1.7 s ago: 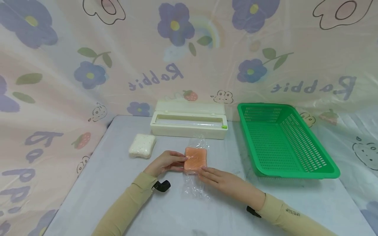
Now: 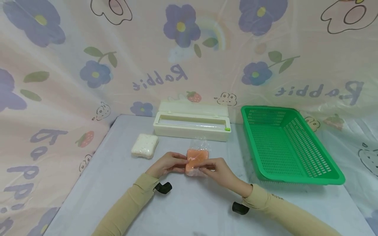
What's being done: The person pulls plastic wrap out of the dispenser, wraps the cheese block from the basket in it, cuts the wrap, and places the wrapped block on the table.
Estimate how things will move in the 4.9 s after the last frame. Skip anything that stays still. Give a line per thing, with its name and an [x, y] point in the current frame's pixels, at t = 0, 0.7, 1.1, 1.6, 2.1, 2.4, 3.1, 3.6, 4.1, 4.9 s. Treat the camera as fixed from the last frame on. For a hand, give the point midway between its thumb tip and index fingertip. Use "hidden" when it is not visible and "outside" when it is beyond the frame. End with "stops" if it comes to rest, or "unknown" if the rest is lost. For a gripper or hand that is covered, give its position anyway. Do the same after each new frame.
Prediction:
left hand: [189, 162] [189, 163] [191, 161] [191, 163] [190, 148] [188, 144] [183, 156] [192, 168] [181, 138] [183, 148]
right hand: [198, 170] [201, 161] [203, 159] [207, 158] [205, 166] [209, 169] [215, 155] [211, 147] [219, 157] [215, 150]

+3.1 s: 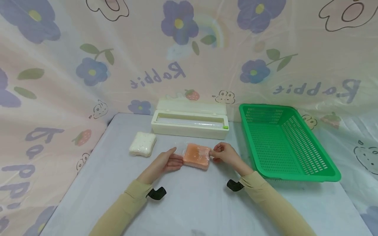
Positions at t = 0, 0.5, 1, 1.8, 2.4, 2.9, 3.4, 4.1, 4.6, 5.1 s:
left hand: [181, 155] [190, 167] [180, 136] [181, 147] [183, 152] [187, 153] stops
right hand: [214, 153] [209, 145] [217, 156] [214, 148] [210, 152] [195, 176] [193, 180] [197, 155] [196, 153] [200, 152]

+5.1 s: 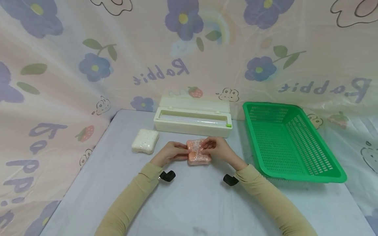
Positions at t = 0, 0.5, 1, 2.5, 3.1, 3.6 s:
orange-pink cheese block in plastic wrap: [198, 152] [199, 152] [200, 152] [175, 146] [171, 144] [168, 144]
left hand: [190, 151] [190, 147] [205, 144] [169, 142] [160, 135] [163, 136]
right hand: [203, 150] [209, 149] [212, 145] [193, 144] [189, 140] [186, 140]

